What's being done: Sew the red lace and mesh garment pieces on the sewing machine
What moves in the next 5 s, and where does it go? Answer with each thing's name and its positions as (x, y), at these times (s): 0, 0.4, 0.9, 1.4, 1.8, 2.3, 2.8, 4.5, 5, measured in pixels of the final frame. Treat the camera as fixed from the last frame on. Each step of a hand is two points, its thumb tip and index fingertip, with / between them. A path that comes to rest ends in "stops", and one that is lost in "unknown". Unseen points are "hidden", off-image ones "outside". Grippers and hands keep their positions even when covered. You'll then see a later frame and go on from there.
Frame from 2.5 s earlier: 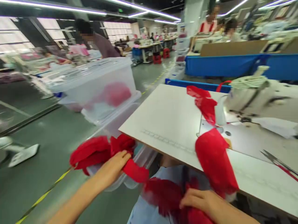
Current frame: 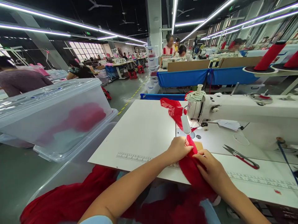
red lace and mesh garment piece: (193, 167) (200, 167) (202, 170) (198, 168) (198, 166) (198, 166) (200, 167) stops
left hand: (193, 147)/(186, 148) (186, 148)/(192, 145) (182, 148)/(186, 152) (185, 139)/(185, 141) (182, 141)/(186, 142) (181, 139)/(185, 140) (180, 140)/(185, 141) (184, 145)/(189, 139) (192, 150)/(190, 137)
right hand: (198, 161)/(192, 161) (197, 138)/(199, 134) (193, 143)/(186, 142) (198, 145)/(189, 140) (199, 143)/(190, 140) stops

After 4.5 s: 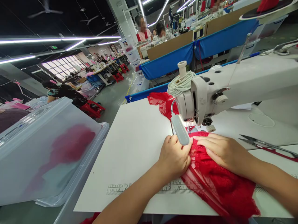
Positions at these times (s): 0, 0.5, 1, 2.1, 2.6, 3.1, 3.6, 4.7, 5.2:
red lace and mesh garment piece: (217, 177) (218, 178) (218, 178) (219, 175) (215, 172) (215, 169) (209, 166) (201, 187) (199, 185)
red lace and mesh garment piece: (164, 104) (164, 104) (164, 104) (164, 104) (164, 104) (164, 104) (164, 104) (146, 141) (141, 150)
left hand: (188, 151)/(192, 140) (200, 158)/(193, 138) (202, 160)/(190, 141) (211, 177)/(194, 145) (205, 168)/(192, 140) (207, 173)/(193, 151) (173, 132)/(175, 132) (139, 130)/(147, 133) (142, 139)/(147, 136)
right hand: (207, 145)/(195, 144) (207, 143)/(195, 143) (204, 143)/(195, 142) (213, 147)/(203, 150) (211, 141)/(201, 145) (210, 142)/(195, 142) (210, 147)/(200, 152) (167, 151)/(163, 146) unknown

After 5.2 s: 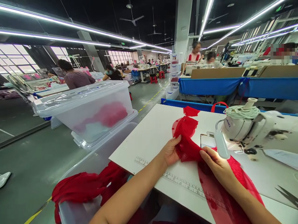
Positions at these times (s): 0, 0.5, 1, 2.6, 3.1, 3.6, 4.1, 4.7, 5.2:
red lace and mesh garment piece: (225, 192) (225, 189) (228, 177) (231, 187) (230, 180) (231, 184) (234, 184) (231, 185) (232, 182)
red lace and mesh garment piece: (186, 140) (186, 138) (184, 138) (189, 129) (187, 125) (193, 122) stops
left hand: (183, 134)/(185, 135) (182, 133)/(186, 138) (178, 130)/(178, 134) (193, 129)/(189, 127) (185, 120)/(183, 122) (184, 121)/(182, 117) (195, 182)/(203, 182) outside/(215, 203) (232, 212)/(224, 211)

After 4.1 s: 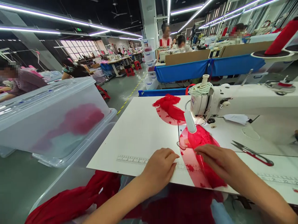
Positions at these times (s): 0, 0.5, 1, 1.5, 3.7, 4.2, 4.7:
red lace and mesh garment piece: (201, 152) (201, 153) (202, 151) (198, 146) (209, 132) (210, 134) (201, 152)
left hand: (173, 161)/(180, 159) (201, 188)/(191, 172) (201, 174)/(197, 176) (189, 161)/(198, 159) (198, 143)/(192, 130) unknown
right hand: (201, 153)/(194, 155) (217, 171)/(208, 167) (216, 178)/(202, 155) (214, 147)/(213, 152) (220, 121)/(214, 129) (216, 125)/(216, 134) (209, 141)/(200, 145)

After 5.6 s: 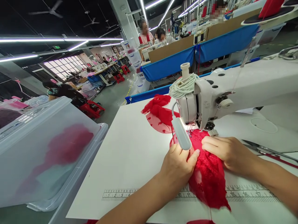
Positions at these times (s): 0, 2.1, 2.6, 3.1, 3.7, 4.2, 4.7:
red lace and mesh garment piece: (207, 168) (207, 167) (205, 165) (210, 159) (206, 164) stops
left hand: (189, 154)/(197, 151) (189, 152)/(195, 150) (187, 151)/(192, 145) (192, 156)/(189, 149) (188, 154)/(192, 152) (190, 156)/(194, 149) (189, 159)/(195, 149)

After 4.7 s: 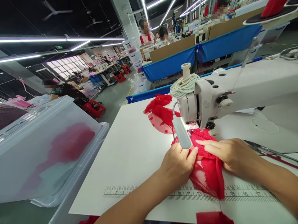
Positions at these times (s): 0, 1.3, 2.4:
left hand: (190, 158)/(195, 149) (189, 156)/(189, 166) (189, 156)/(196, 147)

